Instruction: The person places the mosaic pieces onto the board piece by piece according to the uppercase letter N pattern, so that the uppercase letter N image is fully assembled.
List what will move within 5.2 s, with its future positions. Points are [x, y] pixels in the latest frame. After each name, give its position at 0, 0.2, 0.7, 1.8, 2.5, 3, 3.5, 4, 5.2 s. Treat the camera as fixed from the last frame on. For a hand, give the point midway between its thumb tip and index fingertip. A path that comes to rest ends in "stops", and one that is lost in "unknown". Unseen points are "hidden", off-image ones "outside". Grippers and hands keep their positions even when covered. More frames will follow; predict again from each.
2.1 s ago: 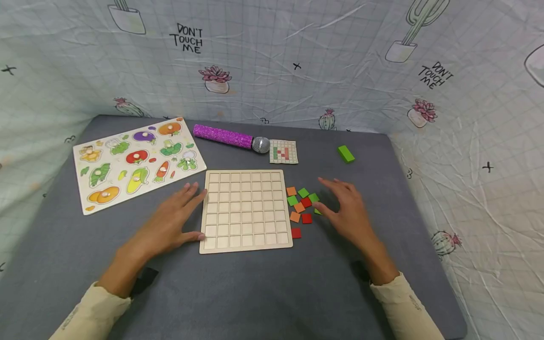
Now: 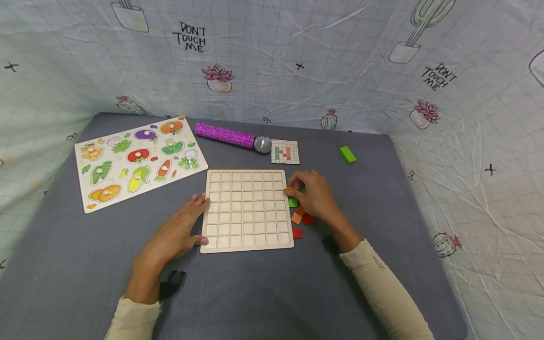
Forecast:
orange square tile: [288, 191] [281, 192] [267, 195] [258, 196] stops
orange square tile: [301, 211] [301, 211] [301, 211] [301, 211] [301, 211] [301, 210] [304, 211] [297, 209] [260, 206]
right hand: [286, 191] [279, 191] [267, 192] [258, 194] [281, 193] [297, 207] [301, 212] [295, 210] [262, 204]

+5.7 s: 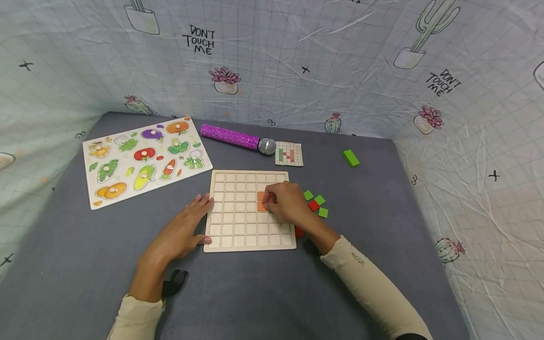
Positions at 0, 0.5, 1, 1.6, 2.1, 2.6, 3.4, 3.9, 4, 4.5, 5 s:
orange square tile: [299, 220] [299, 220] [299, 220] [300, 220] [300, 220] [300, 218] [281, 218] [267, 218] [266, 217] stops
right hand: [263, 206] [272, 205] [291, 213] [297, 222] [297, 223] [297, 219] [281, 218] [267, 216] [266, 216] [263, 218] [268, 219]

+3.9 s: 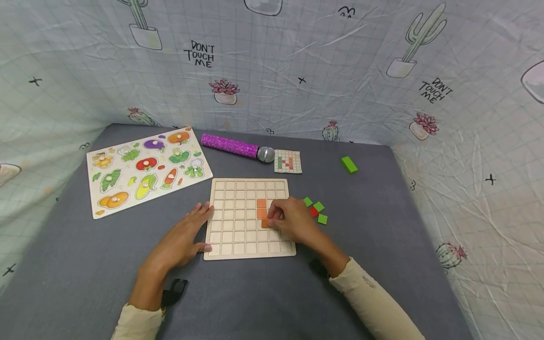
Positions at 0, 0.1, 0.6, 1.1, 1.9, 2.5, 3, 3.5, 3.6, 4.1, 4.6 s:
red square tile: hidden hidden hidden hidden [299, 237] [300, 237] [292, 233] [276, 235] [274, 235] [263, 234] [262, 236]
right hand: [266, 222] [265, 222] [262, 223] [267, 224] [294, 237] [296, 241] [292, 234] [277, 236] [274, 236] [264, 234] [263, 237]

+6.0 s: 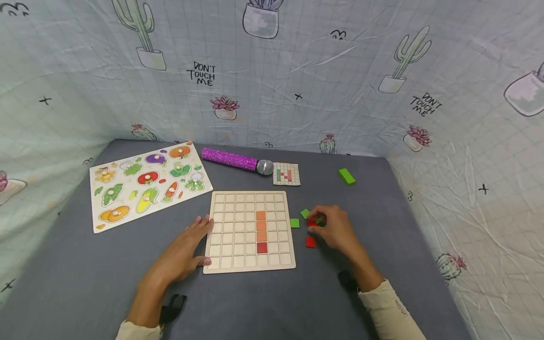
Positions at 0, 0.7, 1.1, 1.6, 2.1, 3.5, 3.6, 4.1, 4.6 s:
red square tile: [311, 223] [309, 225] [307, 228] [298, 227] [283, 230] [250, 238] stops
right hand: [306, 226] [308, 226] [306, 229] [299, 227] [285, 229] [251, 237] [251, 237] [254, 238] [273, 237]

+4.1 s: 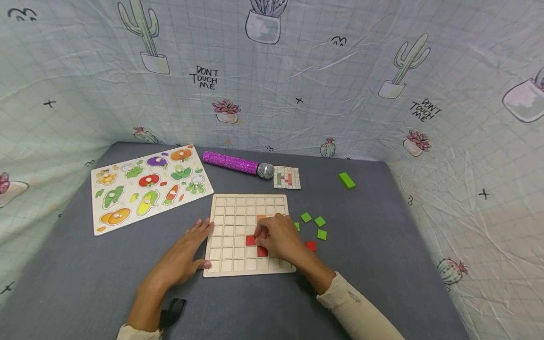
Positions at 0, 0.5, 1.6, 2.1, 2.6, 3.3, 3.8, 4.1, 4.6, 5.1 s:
red square tile: [311, 246] hidden [309, 246] [298, 243] [279, 235] [260, 231] [248, 232] [244, 231] stops
right hand: [255, 241] [273, 240] [306, 248] [299, 243] [281, 235] [261, 231] [249, 230] [245, 229] stops

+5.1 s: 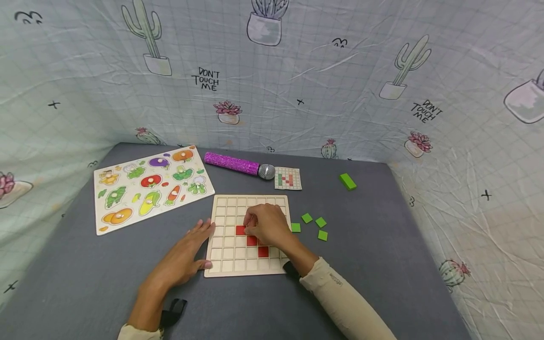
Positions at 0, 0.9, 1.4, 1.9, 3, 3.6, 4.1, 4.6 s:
green square tile: [296, 228] [295, 226] [295, 225] [296, 227] [275, 221] [260, 222] [251, 222] [243, 221]
right hand: [244, 230] [275, 227] [289, 226] [294, 228] [275, 219] [261, 222] [252, 221] [244, 220]

